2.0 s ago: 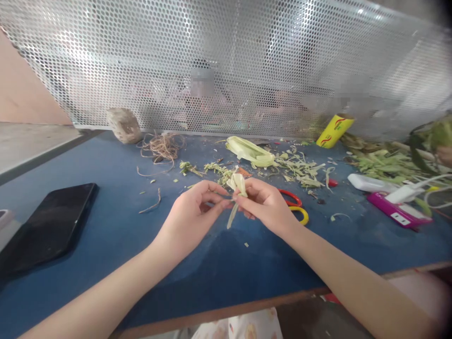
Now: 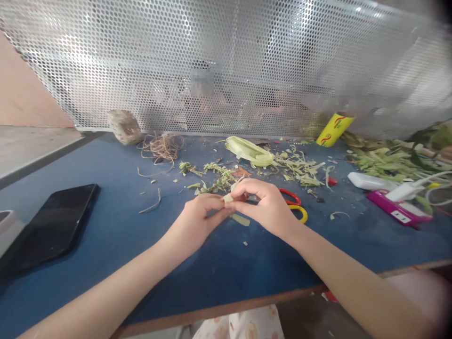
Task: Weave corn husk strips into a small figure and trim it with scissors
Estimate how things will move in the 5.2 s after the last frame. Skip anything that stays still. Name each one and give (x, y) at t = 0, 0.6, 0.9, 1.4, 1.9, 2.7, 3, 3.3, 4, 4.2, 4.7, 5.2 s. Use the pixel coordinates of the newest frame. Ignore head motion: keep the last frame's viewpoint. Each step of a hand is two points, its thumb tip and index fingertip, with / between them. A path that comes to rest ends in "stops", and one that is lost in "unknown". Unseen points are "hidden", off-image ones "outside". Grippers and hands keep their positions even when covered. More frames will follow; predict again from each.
partly woven corn husk strips: (231, 202) (232, 205) (227, 208) (228, 203) (231, 196) (228, 199) (226, 202) (221, 198) (232, 207) (235, 200) (232, 196) (234, 194)
left hand: (233, 209)/(232, 220) (238, 215)/(242, 202) (233, 217)/(216, 178) (234, 219)/(206, 172) (222, 200)/(222, 208) (231, 214)/(227, 202) (227, 212)/(228, 208) (224, 209)/(226, 208) (238, 219)/(233, 222) (232, 209)/(234, 206) (223, 197)/(220, 202) (234, 210)/(224, 179)
right hand: (227, 205)/(230, 207) (243, 183)/(241, 186) (226, 221)/(220, 205) (226, 215)/(228, 210) (230, 205)/(229, 202) (231, 210)/(228, 181) (235, 210)/(229, 178) (238, 209)/(226, 185) (232, 205)/(235, 208) (239, 192)/(238, 194) (228, 203)/(225, 202) (230, 205)/(232, 200)

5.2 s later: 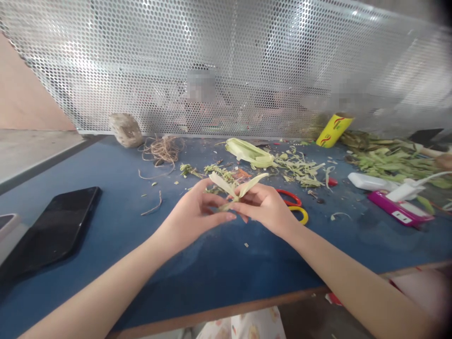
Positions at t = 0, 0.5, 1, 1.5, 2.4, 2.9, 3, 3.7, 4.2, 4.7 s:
partly woven corn husk strips: (235, 196) (236, 191) (230, 199) (230, 208) (231, 204) (236, 210) (238, 211) (238, 203) (241, 195) (233, 202)
left hand: (235, 212)/(225, 181) (232, 211)/(224, 192) (237, 210)/(239, 214) (240, 216)/(243, 230) (228, 208)/(239, 195) (228, 217)/(236, 219) (229, 215)/(236, 213) (227, 205)/(228, 197) (232, 210)/(228, 207) (235, 212)/(236, 209)
right hand: (231, 207)/(234, 201) (235, 198)/(236, 199) (231, 202)/(227, 206) (234, 209)/(240, 213) (226, 219)/(229, 211) (228, 220)/(227, 221) (228, 220)/(228, 222) (229, 211)/(229, 212) (233, 202)/(236, 204) (235, 209)/(237, 179)

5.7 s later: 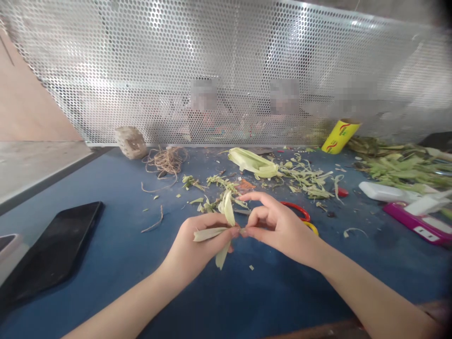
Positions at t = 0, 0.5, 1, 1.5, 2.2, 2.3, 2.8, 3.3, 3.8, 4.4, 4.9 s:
partly woven corn husk strips: (227, 227) (238, 238) (225, 218) (226, 225) (228, 220) (227, 219) (227, 223) (230, 226) (233, 230) (234, 226) (233, 232)
left hand: (239, 231)/(237, 238) (248, 238)/(245, 245) (231, 218)/(233, 215) (234, 227)/(234, 225) (238, 225)/(239, 223) (238, 226)/(239, 222) (238, 230)/(237, 227) (236, 230)/(236, 239) (237, 233)/(241, 239) (238, 232)/(236, 243) (239, 234)/(238, 253)
right hand: (246, 230)/(239, 202) (244, 222)/(248, 226) (248, 242)/(226, 250) (241, 246)/(236, 248) (243, 222)/(242, 217) (241, 221)/(243, 216) (246, 224)/(240, 211) (242, 241)/(239, 246) (242, 229)/(244, 232) (249, 227)/(245, 220) (239, 243)/(240, 243)

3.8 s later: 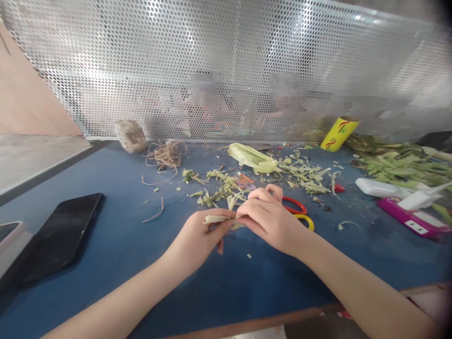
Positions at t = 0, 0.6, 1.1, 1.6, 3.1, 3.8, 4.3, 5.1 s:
partly woven corn husk strips: (232, 219) (232, 216) (231, 221) (239, 224) (237, 224) (234, 229) (232, 226) (236, 223)
left hand: (235, 222)/(238, 228) (236, 221)/(233, 231) (237, 223)/(236, 240) (241, 231)/(244, 245) (241, 233)/(251, 242) (236, 239)/(241, 243) (235, 237)/(239, 240) (239, 236)/(245, 234)
right hand: (240, 218)/(242, 221) (246, 216)/(243, 209) (237, 230)/(238, 231) (244, 221)/(232, 209) (251, 231)/(241, 237) (247, 232)/(245, 238) (247, 233)/(240, 242) (244, 224)/(241, 196)

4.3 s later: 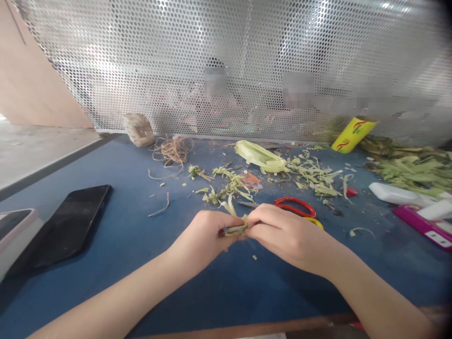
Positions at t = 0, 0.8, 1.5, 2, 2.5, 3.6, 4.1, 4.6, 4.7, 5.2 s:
partly woven corn husk strips: (239, 225) (244, 223) (243, 219) (257, 208) (244, 210) (239, 212) (242, 208) (249, 216) (249, 216) (248, 206)
left hand: (242, 237)/(246, 241) (247, 236)/(253, 235) (255, 231)/(246, 208) (249, 233)/(239, 209) (254, 223)/(240, 208) (245, 220)/(238, 219) (241, 215)/(245, 202) (239, 224)/(239, 195) (238, 223)/(239, 197) (237, 214)/(233, 198)
right hand: (256, 234)/(247, 242) (253, 225)/(250, 194) (249, 224)/(248, 217) (263, 201)/(268, 200) (247, 217)/(241, 218) (248, 224)/(253, 230) (252, 226)/(244, 196) (241, 232)/(236, 224) (242, 231)/(241, 227) (251, 209)/(249, 210)

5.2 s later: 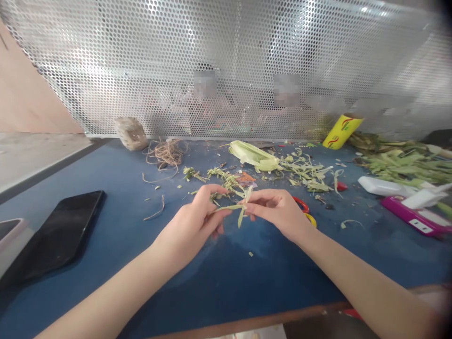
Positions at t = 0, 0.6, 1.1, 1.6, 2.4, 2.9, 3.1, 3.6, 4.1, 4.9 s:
partly woven corn husk strips: (242, 205) (238, 211) (239, 210) (234, 214) (231, 206) (229, 211) (228, 211) (235, 215) (234, 213) (205, 187)
left hand: (232, 213)/(228, 198) (243, 226)/(233, 201) (247, 224)/(241, 210) (243, 219)/(241, 219) (240, 213)/(237, 210) (241, 216)/(236, 215) (238, 213)/(236, 215) (235, 214)/(239, 192) (227, 216)/(234, 190) (201, 178)/(205, 172)
right hand: (245, 207)/(243, 209) (239, 216)/(242, 213) (243, 210)/(238, 211) (246, 211)/(246, 218) (238, 225)/(248, 224) (242, 224)/(257, 234) (245, 226)/(259, 233) (235, 219)/(239, 207) (237, 216)/(239, 215) (247, 190)/(246, 192)

